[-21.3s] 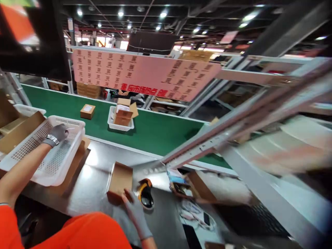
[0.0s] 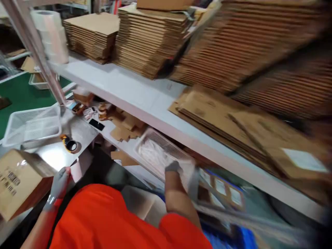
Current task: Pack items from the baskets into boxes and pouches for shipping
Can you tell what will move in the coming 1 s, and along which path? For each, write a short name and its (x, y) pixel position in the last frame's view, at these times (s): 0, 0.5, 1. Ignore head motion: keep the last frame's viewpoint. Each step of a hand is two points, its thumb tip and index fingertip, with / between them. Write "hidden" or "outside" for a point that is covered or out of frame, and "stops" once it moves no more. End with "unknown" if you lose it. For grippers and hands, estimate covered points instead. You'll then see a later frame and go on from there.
white shipping label: (76, 170) (63, 174) (22, 187)
left hand: (74, 167)/(72, 176) (56, 190)/(59, 192) (13, 207)/(13, 210)

